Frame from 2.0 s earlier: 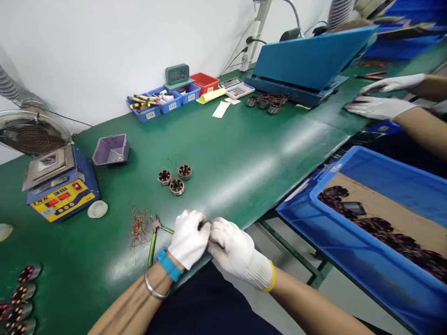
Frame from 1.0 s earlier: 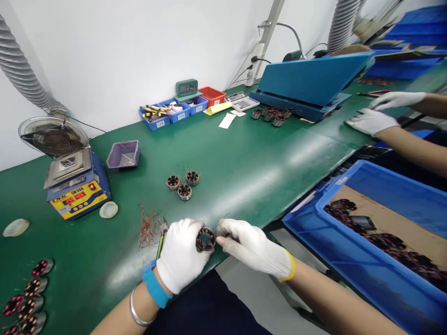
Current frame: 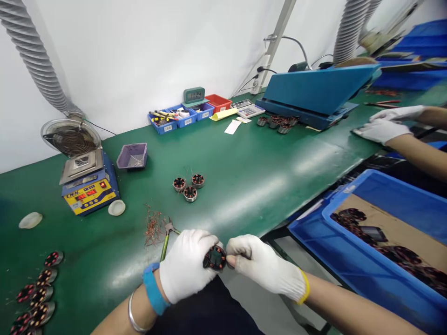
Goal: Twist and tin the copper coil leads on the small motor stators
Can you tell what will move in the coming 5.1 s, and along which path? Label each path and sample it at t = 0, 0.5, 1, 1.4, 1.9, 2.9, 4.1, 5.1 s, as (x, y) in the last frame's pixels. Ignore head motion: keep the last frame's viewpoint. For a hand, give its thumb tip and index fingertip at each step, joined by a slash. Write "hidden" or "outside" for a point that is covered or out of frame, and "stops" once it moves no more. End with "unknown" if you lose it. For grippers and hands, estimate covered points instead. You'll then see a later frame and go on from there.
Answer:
small copper-wound motor stator: (215, 258) (221, 262) (218, 256) (214, 260) (207, 259) (191, 256) (198, 244) (199, 250)
green-handled wire cutters: (169, 236) (169, 236) (169, 236) (169, 236) (169, 236) (227, 217) (233, 210) (233, 210)
left hand: (218, 266)/(220, 249) (223, 299)/(224, 282) (221, 288)/(219, 263) (220, 263)/(220, 252) (210, 255)/(208, 248) (194, 264)/(195, 231) (193, 255)/(195, 214) (193, 259)/(203, 243)
right hand: (226, 258)/(237, 267) (232, 255)/(240, 261) (223, 259)/(239, 267) (216, 263)/(234, 269) (225, 254)/(214, 257) (247, 221)/(241, 212) (210, 223)/(200, 222) (213, 217)/(215, 218)

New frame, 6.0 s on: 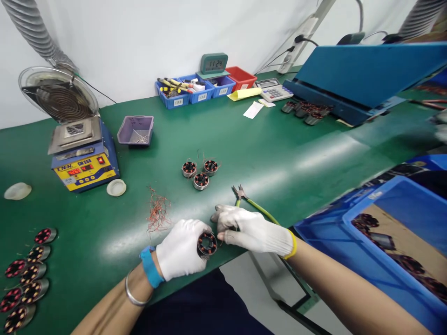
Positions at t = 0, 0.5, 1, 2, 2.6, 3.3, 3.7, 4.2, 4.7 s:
small copper-wound motor stator: (207, 244) (205, 245) (203, 242) (205, 243) (213, 272) (211, 289) (201, 257) (198, 242) (199, 241)
left hand: (201, 250)/(209, 240) (199, 253)/(207, 240) (200, 249)/(205, 237) (205, 251)/(205, 235) (219, 318)/(215, 296) (203, 281)/(191, 273) (203, 258)/(206, 244) (201, 251)/(204, 226) (200, 250)/(196, 208)
right hand: (218, 234)/(225, 240) (226, 230)/(219, 226) (222, 231)/(226, 238) (222, 248)/(220, 250) (225, 268)/(231, 268) (225, 272)/(230, 278) (212, 256)/(222, 261) (229, 247)/(216, 244) (204, 227)/(201, 228)

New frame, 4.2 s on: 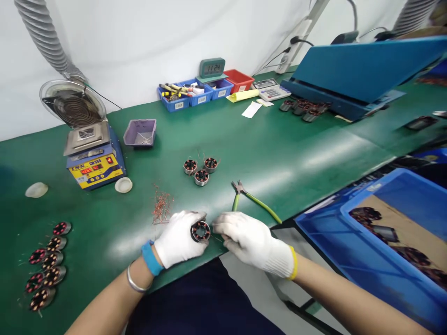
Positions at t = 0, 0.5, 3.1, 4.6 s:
small copper-wound motor stator: (200, 232) (201, 232) (209, 237) (198, 236)
left hand: (203, 240)/(206, 218) (203, 239)/(198, 202) (211, 242)/(203, 233) (201, 237)/(193, 232)
right hand: (229, 234)/(216, 232) (205, 219)/(203, 220) unknown

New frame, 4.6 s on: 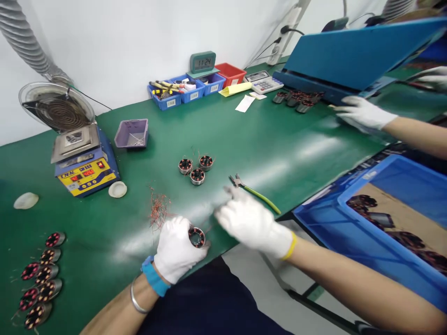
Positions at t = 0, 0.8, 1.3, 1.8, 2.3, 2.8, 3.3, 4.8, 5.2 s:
small copper-wound motor stator: (197, 237) (200, 220) (201, 218) (200, 218) (200, 219) (198, 219) (191, 220) (194, 217) (195, 214)
green-handled wire cutters: (246, 190) (241, 192) (237, 240) (226, 235) (226, 234) (225, 223) (237, 221) (237, 197) (245, 192)
left hand: (200, 238)/(192, 234) (199, 219)/(198, 220) (198, 217)/(199, 219) (196, 218)/(198, 218) (196, 218)/(198, 218) (196, 223)/(196, 213) (185, 219)/(185, 198) (191, 216)/(193, 221) (193, 212)/(195, 217)
right hand: (226, 214)/(222, 218) (254, 201)/(255, 185) (250, 252)/(221, 220) (234, 246)/(213, 232) (236, 245)/(213, 233) (231, 237)/(212, 222) (239, 230)/(227, 218) (253, 214)/(245, 191) (246, 205)/(236, 185)

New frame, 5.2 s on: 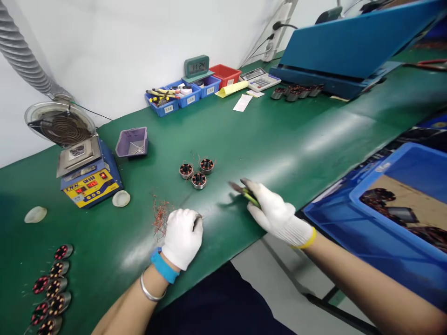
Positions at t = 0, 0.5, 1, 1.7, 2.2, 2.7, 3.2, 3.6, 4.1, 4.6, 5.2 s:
small copper-wound motor stator: (198, 221) (200, 221) (185, 226) (274, 155) (305, 109) stops
small copper-wound motor stator: (199, 181) (199, 181) (199, 181) (199, 181) (202, 204) (208, 226) (211, 233) (209, 234) (207, 235) (208, 235) (210, 238)
green-handled wire cutters: (248, 195) (225, 241) (224, 216) (229, 214) (237, 201) (246, 193) stops
left hand: (197, 218)/(199, 224) (198, 217)/(200, 222) (189, 218)/(182, 204) (190, 204)/(182, 186) (203, 209)/(203, 207) (206, 230)/(209, 231) (203, 239)/(189, 212) (212, 238)/(210, 211) (214, 240)/(210, 220) (213, 243)/(212, 232) (214, 243)/(215, 236)
right hand: (250, 208)/(239, 188) (232, 264)/(222, 250) (227, 228)/(224, 207) (269, 162)/(278, 158) (247, 217)/(238, 209) (206, 232)/(206, 222) (221, 241)/(222, 216) (230, 225)/(222, 220) (225, 236)/(232, 245) (223, 230)/(223, 233) (232, 259)/(229, 254)

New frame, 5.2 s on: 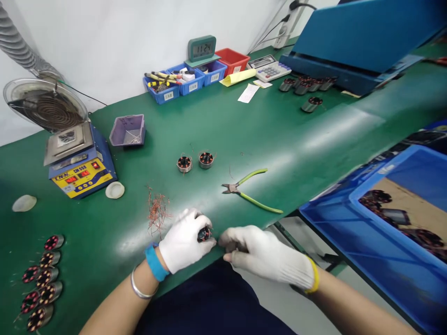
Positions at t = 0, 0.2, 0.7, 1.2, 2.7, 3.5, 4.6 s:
small copper-wound motor stator: (205, 234) (204, 233) (207, 232) (199, 237) (210, 253) (208, 230) (206, 237)
left hand: (208, 238)/(210, 232) (208, 237)/(208, 231) (209, 232)/(209, 236) (202, 252)/(203, 217) unknown
right hand: (226, 255)/(223, 250) (215, 229)/(221, 237) (218, 230)/(227, 241) (219, 255)/(216, 239) (227, 257)/(241, 262) (230, 246)/(231, 250) (221, 246)/(211, 213)

